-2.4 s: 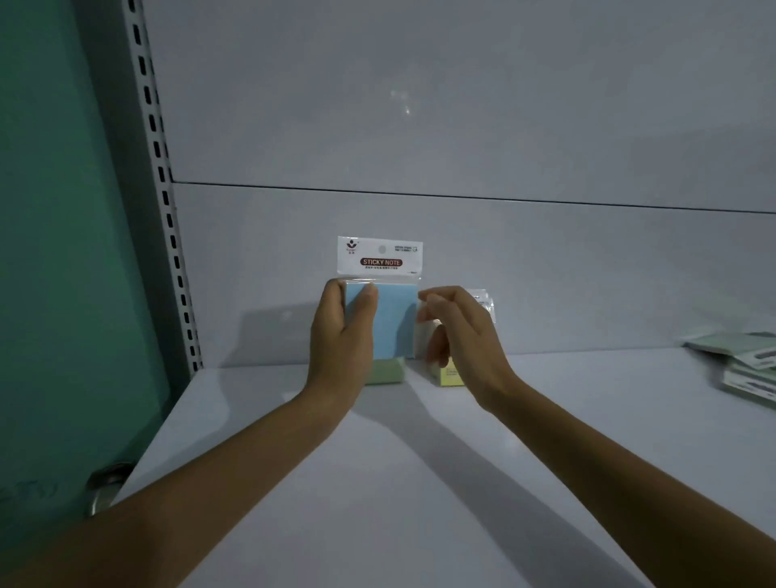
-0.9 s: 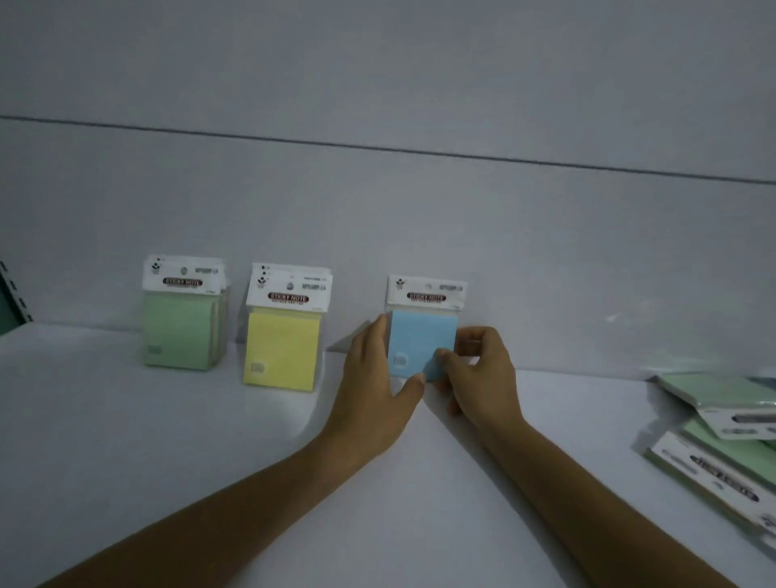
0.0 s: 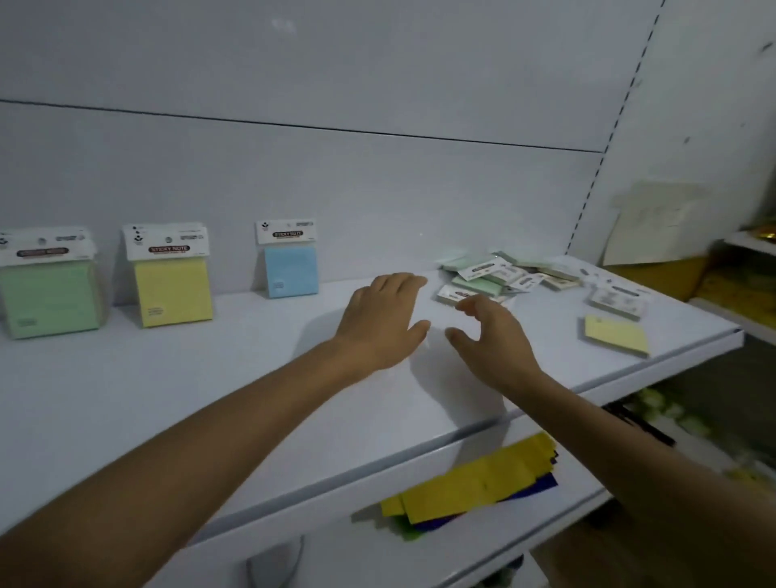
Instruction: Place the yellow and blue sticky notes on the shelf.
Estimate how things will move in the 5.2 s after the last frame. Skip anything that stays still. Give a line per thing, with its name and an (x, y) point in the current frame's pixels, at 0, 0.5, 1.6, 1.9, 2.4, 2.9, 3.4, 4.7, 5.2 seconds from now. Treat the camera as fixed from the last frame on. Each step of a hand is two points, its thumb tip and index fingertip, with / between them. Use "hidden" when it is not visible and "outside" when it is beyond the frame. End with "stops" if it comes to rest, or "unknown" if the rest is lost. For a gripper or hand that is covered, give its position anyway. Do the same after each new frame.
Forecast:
yellow sticky note pack: (616, 333) (616, 333) (586, 301) (587, 293) (566, 302) (577, 292) (571, 289) (508, 424) (278, 536)
blue sticky note pack: (617, 298) (617, 298) (626, 297) (599, 279) (596, 240) (588, 263) (601, 259) (498, 344) (384, 376)
left hand: (430, 312)/(425, 267) (605, 368)/(594, 326) (602, 311)/(578, 298) (605, 311)/(583, 269) (582, 298)/(549, 272) (586, 287)/(579, 272) (585, 285)/(568, 273) (509, 446)/(536, 428) (278, 582)/(243, 569)
right hand: (445, 323)/(456, 300) (655, 373)/(659, 343) (629, 302)/(629, 287) (610, 286)/(604, 281) (609, 243)/(603, 238) (602, 265)/(598, 259) (606, 268)/(603, 260) (518, 351)/(496, 332) (403, 384)/(396, 361)

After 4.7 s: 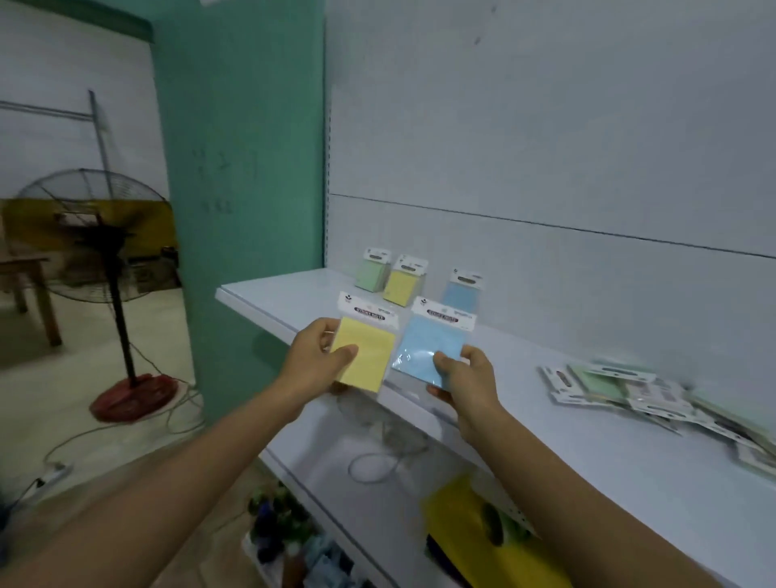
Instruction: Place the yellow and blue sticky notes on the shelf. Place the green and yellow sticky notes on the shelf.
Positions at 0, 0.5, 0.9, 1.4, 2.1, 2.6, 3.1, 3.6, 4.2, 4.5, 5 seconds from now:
yellow sticky note pack: (365, 343) (299, 319) (328, 294) (394, 291) (405, 286) stops
blue sticky note pack: (432, 343) (377, 322) (386, 293) (447, 295) (459, 296) stops
left hand: (354, 345)/(352, 331) (289, 322)/(287, 311) (321, 294)/(319, 286) (384, 291)/(389, 282) (399, 286)/(397, 277) (393, 289)/(393, 264) (395, 287)/(397, 277) (397, 288)/(398, 280) (397, 280)/(395, 268) (399, 297)/(408, 274) (454, 360)/(479, 319)
right hand: (438, 354)/(448, 345) (380, 331)/(390, 325) (388, 299)/(396, 296) (448, 302)/(456, 298) (460, 301)/(473, 300) (456, 307)/(476, 299) (455, 308)/(477, 301) (452, 309)/(474, 301) (455, 298)/(483, 300) (434, 311)/(462, 311) (450, 378)/(487, 365)

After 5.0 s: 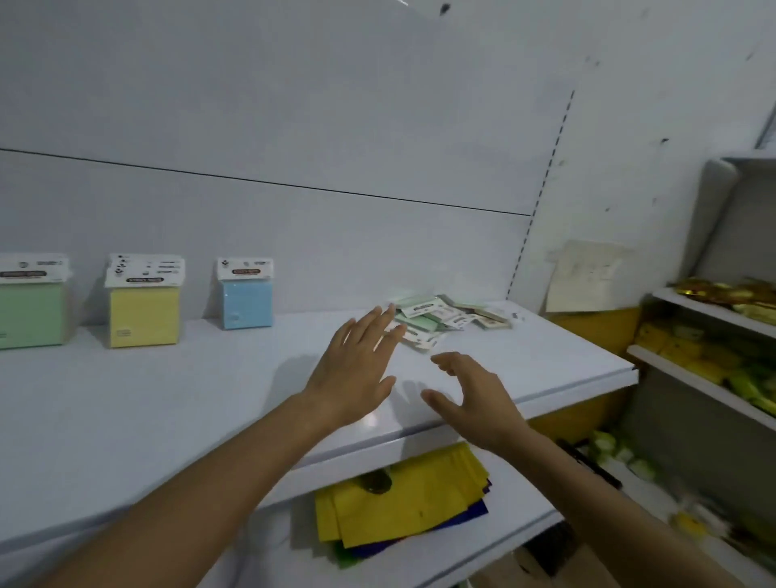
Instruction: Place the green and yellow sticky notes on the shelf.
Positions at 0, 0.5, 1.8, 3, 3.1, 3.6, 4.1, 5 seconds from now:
green sticky note pack: hidden hidden (491, 313) (500, 321) (494, 324) (483, 331) (407, 374) outside
yellow sticky note pack: hidden hidden hidden (520, 300) (522, 300) (508, 297) (445, 373) (96, 529)
left hand: (401, 367)/(404, 314) (536, 433)/(531, 379) (503, 321)/(478, 318) (513, 330)/(490, 324) (507, 337)/(473, 317) (488, 333)/(466, 311) (409, 388)/(418, 379) (8, 537)/(20, 503)
right hand: (421, 386)/(431, 353) (572, 449)/(573, 409) (506, 299)/(499, 293) (535, 287)/(534, 304) (536, 286)/(539, 300) (520, 298)/(513, 278) (455, 351)/(439, 344) (135, 524)/(117, 493)

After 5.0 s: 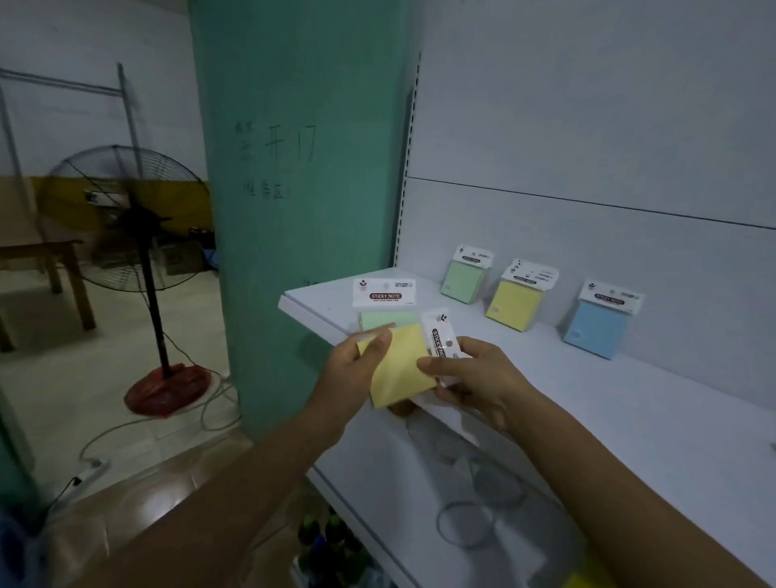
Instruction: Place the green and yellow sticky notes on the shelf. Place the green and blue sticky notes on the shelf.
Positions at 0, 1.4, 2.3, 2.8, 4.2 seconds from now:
green sticky note pack: (386, 309) (451, 271) (466, 278) (463, 275) hidden
yellow sticky note pack: (409, 360) (510, 298) stops
left hand: (385, 329)/(396, 326) (447, 282)/(447, 237) (455, 281)/(456, 279) (454, 271)/(450, 267) outside
right hand: (418, 367)/(425, 357) (509, 300)/(539, 287) (458, 295)/(471, 284) (450, 290)/(473, 284) outside

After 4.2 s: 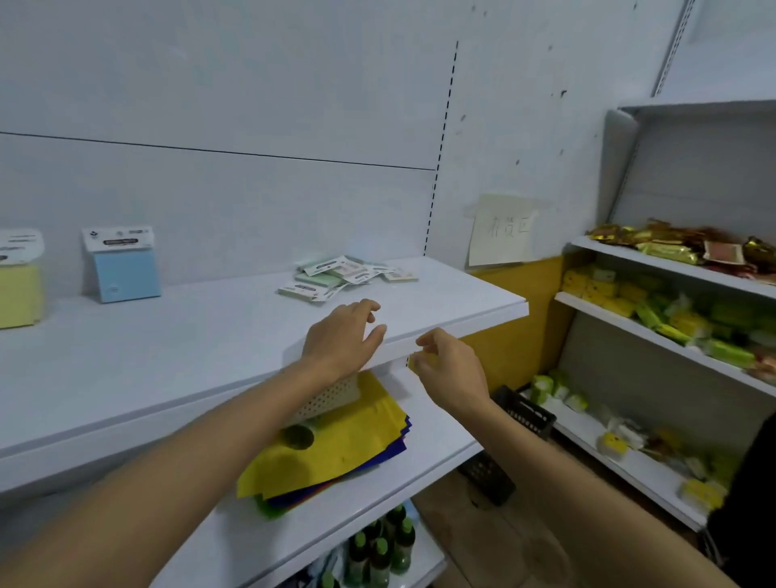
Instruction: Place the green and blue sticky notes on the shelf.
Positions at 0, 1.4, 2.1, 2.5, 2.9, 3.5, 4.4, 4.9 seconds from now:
green sticky note pack: hidden (377, 273) (394, 276) (379, 268) (384, 271) (378, 264) outside outside
blue sticky note pack: hidden (395, 250) (422, 257) (417, 262) (422, 260) (402, 258) (29, 385) outside
left hand: (384, 320)/(378, 301) (378, 271)/(362, 281) (390, 275)/(368, 271) (365, 266)/(362, 262) (382, 279)/(372, 266) (383, 265)/(378, 258) outside outside
right hand: (416, 348)/(419, 337) (410, 249)/(409, 256) (415, 262)/(409, 258) (410, 270)/(407, 262) (415, 268)/(411, 260) (397, 265)/(391, 258) (32, 392)/(30, 375) outside

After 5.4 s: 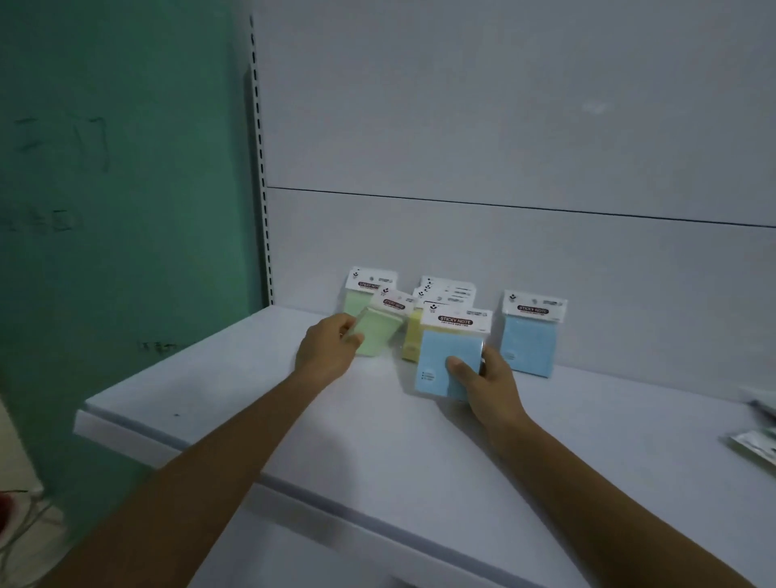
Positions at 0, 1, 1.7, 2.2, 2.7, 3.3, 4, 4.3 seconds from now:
green sticky note pack: (380, 323) (366, 311) (367, 310) (367, 310) (367, 310) (367, 310) (365, 308) (357, 303)
blue sticky note pack: (451, 353) (420, 333) (466, 325) (537, 341) (531, 339) stops
left hand: (358, 334)/(358, 332) (353, 322)/(346, 310) (419, 343)/(424, 322) (529, 365)/(498, 330) (541, 371)/(521, 339) (421, 321)/(426, 321) (361, 318)/(360, 296) (361, 316)/(354, 293)
right hand: (452, 363)/(455, 349) (413, 337)/(421, 325) (459, 342)/(470, 330) (537, 354)/(562, 340) (528, 365)/(549, 348) (433, 325)/(436, 326) (369, 331)/(386, 299) (364, 333)/(373, 299)

